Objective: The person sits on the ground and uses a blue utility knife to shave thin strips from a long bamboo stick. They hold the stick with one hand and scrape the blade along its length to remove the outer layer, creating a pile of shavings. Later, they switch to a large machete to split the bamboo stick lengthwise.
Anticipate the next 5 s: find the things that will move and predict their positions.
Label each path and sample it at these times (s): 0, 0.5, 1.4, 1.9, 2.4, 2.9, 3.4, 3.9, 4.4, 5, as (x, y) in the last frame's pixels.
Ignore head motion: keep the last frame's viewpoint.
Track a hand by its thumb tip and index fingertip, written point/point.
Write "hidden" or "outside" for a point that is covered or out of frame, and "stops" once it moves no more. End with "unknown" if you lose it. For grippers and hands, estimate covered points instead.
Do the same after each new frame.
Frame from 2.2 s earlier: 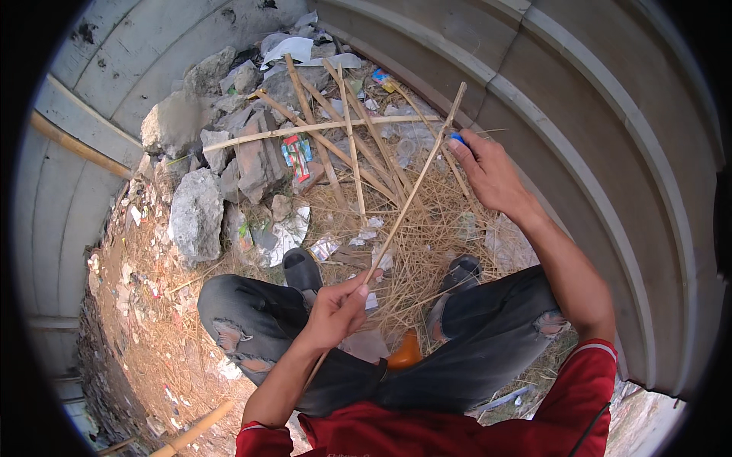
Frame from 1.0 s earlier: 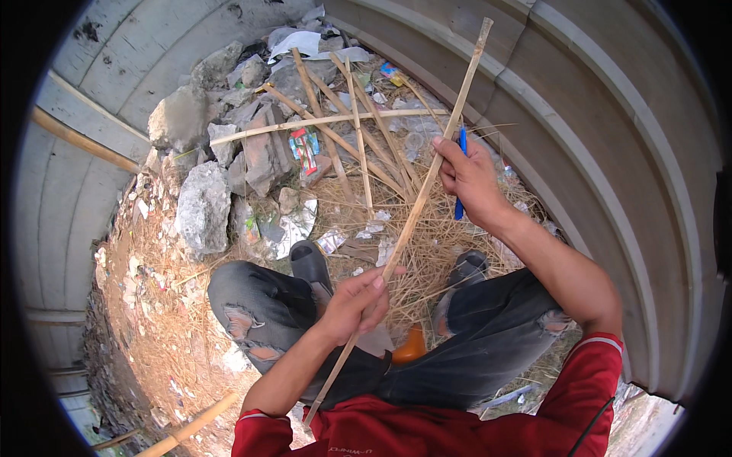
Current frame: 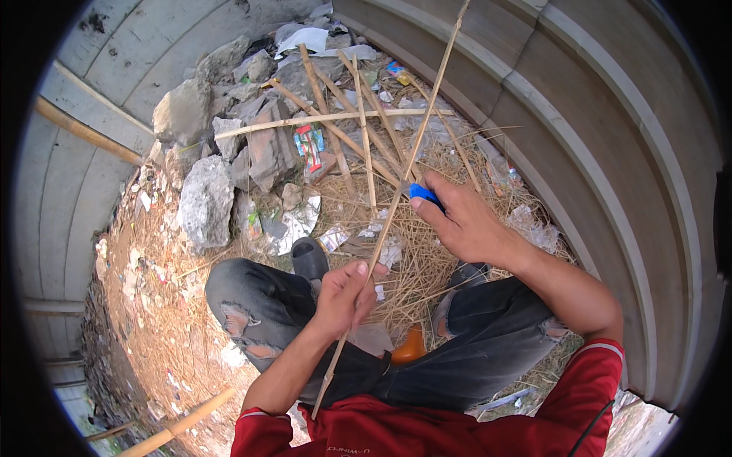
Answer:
long thin bamboo stick: (399, 192) (391, 193) (438, 206) (414, 189) (458, 186) (395, 161) (403, 153) (379, 152) (382, 155) (397, 158)
blue utility knife: (426, 195) (405, 210) (532, 112) (442, 165) (519, 124) (399, 229) (407, 195) (373, 264) (371, 255) (480, 111)
left hand: (358, 265)/(384, 273) (358, 264)/(378, 272) (374, 289)/(392, 299) (370, 272)/(395, 275) (389, 306)/(402, 284) (361, 283)/(376, 261) (369, 291)/(373, 268) (362, 282)/(361, 264) (360, 283)/(361, 265) (357, 298)/(365, 285)
right hand: (411, 208)/(427, 204) (399, 218)/(412, 213) (528, 106)/(523, 121) (421, 164)/(442, 184) (489, 115)/(492, 133) (373, 237)/(391, 233) (378, 206)/(390, 208) (367, 275)/(382, 263) (366, 259)/(381, 249) (476, 113)/(482, 129)

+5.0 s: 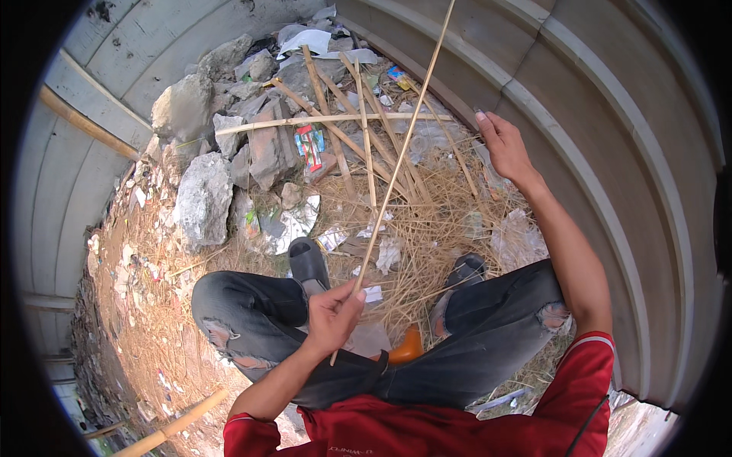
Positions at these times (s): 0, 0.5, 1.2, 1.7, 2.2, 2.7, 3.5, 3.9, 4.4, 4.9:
long thin bamboo stick: (403, 158) (377, 159) (370, 168) (410, 226) (376, 195) (369, 185) (358, 183) (380, 221) (424, 219) (359, 191)
blue utility knife: (482, 115) (372, 262) (369, 238) (453, 117) (397, 198) (389, 239) (363, 290) (397, 164) (476, 86) (367, 265)
left hand: (361, 295)/(369, 282) (349, 275)/(369, 271) (342, 277)/(367, 276) (349, 363)/(371, 363) (350, 330)/(379, 330) (366, 315)/(366, 287) (359, 315)/(353, 290) (364, 338)/(359, 313) (365, 384)/(365, 361) (358, 333)/(350, 307)
right hand: (478, 117)/(482, 132) (367, 268)/(381, 258) (365, 241)/(377, 231) (441, 117)/(449, 133) (373, 203)/(379, 214) (377, 249)/(396, 239) (362, 293)/(375, 277) (387, 176)/(403, 181) (471, 88)/(474, 107) (367, 273)/(379, 259)

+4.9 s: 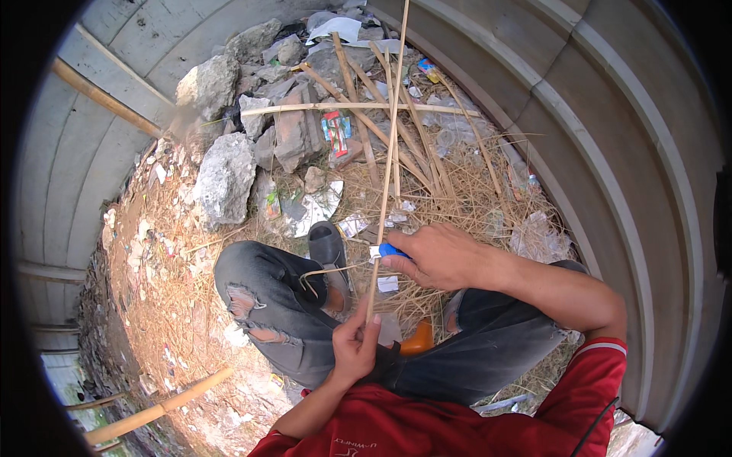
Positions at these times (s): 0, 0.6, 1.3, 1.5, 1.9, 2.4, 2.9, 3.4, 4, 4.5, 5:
long thin bamboo stick: (388, 177) (393, 180) (420, 211) (453, 212) (340, 168) (279, 127) (300, 126) (353, 149) (398, 156) (391, 170) (459, 210)
blue utility knife: (391, 251) (399, 218) (458, 107) (533, 77) (445, 144) (407, 230) (419, 200) (435, 183) (401, 204) (384, 254) (533, 91)
left hand: (375, 320)/(369, 293) (380, 320)/(374, 294) (380, 355)/(377, 331) (376, 380)/(374, 357) (373, 301)/(363, 293) (374, 230)/(347, 225) (381, 229)/(352, 221) (366, 257)/(357, 242) (379, 273)/(387, 254) (370, 290)/(382, 272) (363, 363)/(376, 350)
right hand: (391, 259)/(404, 246) (397, 229)/(409, 222) (450, 116)/(459, 123) (521, 76)/(523, 91) (436, 152)/(451, 150) (408, 243)/(419, 226) (423, 203)/(436, 194) (427, 190)/(444, 189) (406, 199)/(418, 196) (388, 246)/(404, 243) (527, 92)/(524, 108)

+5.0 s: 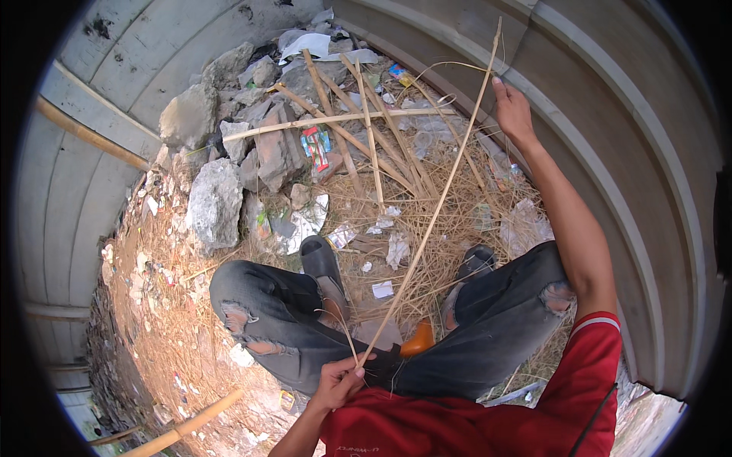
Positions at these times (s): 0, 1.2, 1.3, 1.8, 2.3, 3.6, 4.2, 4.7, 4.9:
long thin bamboo stick: (439, 208) (427, 180) (427, 179) (408, 178) (443, 173) (381, 157) (373, 167) (404, 186) (396, 185)
blue utility knife: (500, 80) (462, 147) (459, 151) (431, 155) (479, 140) (381, 244) (377, 231) (480, 84) (438, 140)
left hand: (362, 368)/(373, 354) (373, 263)/(363, 227) (394, 265)/(391, 233) (388, 262)/(390, 242) (390, 325)/(399, 302) (373, 280)/(382, 270) (366, 299)/(372, 286) (365, 346)/(373, 329) (360, 342)/(368, 325)
right hand: (493, 82)/(493, 99) (436, 113)/(427, 128) (432, 119)/(423, 135) (402, 164)/(415, 180) (449, 110)/(448, 128) (379, 246)/(394, 234) (374, 225)/(391, 215) (470, 87)/(475, 102) (427, 145)/(441, 152)

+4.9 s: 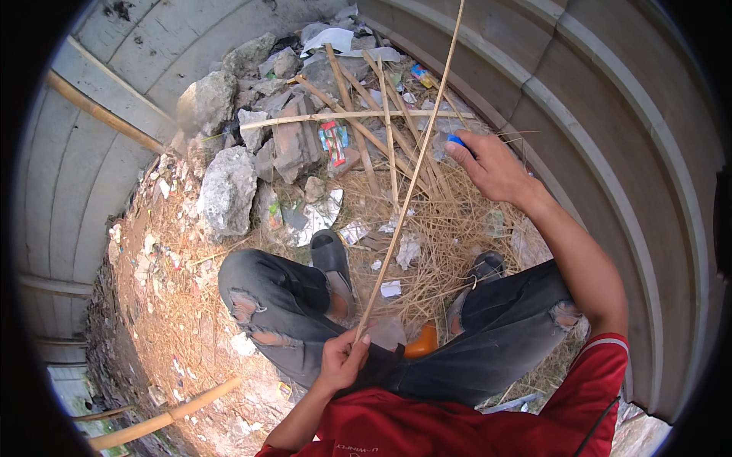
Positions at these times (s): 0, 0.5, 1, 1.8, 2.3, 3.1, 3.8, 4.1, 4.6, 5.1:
long thin bamboo stick: (413, 185) (418, 186) (478, 207) (377, 153) (410, 169) (410, 162) (395, 155) (409, 164) (346, 125) (364, 124)
blue utility knife: (459, 143) (444, 158) (556, 92) (416, 212) (441, 151) (427, 161) (413, 206) (479, 123) (561, 289) (540, 306)
left hand: (366, 340)/(375, 323) (365, 336)/(370, 319) (360, 380)/(367, 365) (368, 298)/(378, 283) (388, 311)/(387, 298) (390, 307)/(388, 293) (392, 302)/(387, 286) (397, 321)/(390, 303) (368, 274)/(352, 252) (376, 268)/(359, 242)
right hand: (448, 147)/(461, 156) (434, 160)/(445, 160) (544, 90)/(544, 105) (409, 221)/(426, 216) (429, 170)/(444, 176) (422, 176)/(438, 178) (417, 210)/(434, 206) (471, 127)/(483, 143) (557, 272)/(554, 276) (466, 358)/(459, 356)

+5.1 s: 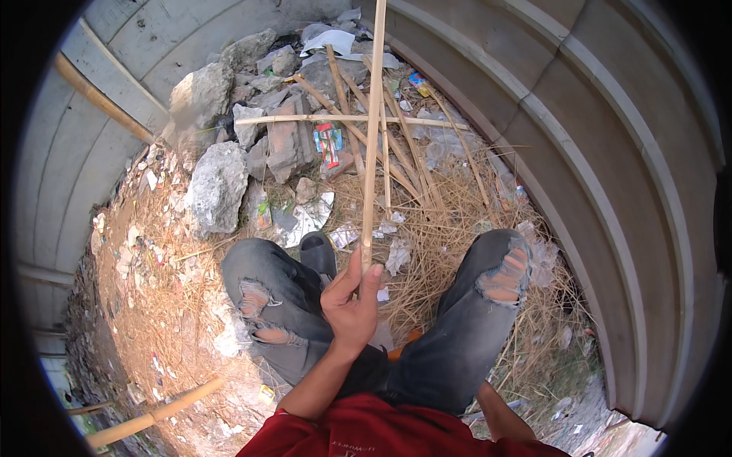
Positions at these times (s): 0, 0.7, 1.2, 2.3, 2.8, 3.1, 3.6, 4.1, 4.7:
long thin bamboo stick: (373, 126) (342, 124) (382, 128) (395, 118) (386, 118) (399, 121) (373, 116) (292, 130) (278, 320)
blue utility knife: (528, 313) (502, 331) (423, 186) (446, 166) (457, 158) (446, 167) (492, 128) (414, 226) (438, 224)
left hand: (376, 270)/(359, 244) (358, 273)/(351, 246) (394, 300)/(389, 271) (392, 273)/(383, 250) (389, 273)/(380, 251) (389, 273)/(381, 250) (384, 275)/(374, 252) (402, 264)/(373, 232) (370, 266)/(372, 246)
right hand: (453, 363)/(444, 361) (491, 324)/(486, 323) (384, 202)/(396, 186) (418, 174)/(418, 177) (425, 169)/(424, 174) (421, 181)/(420, 189) (458, 127)/(459, 131) (393, 241)/(387, 227) (425, 241)/(413, 227)

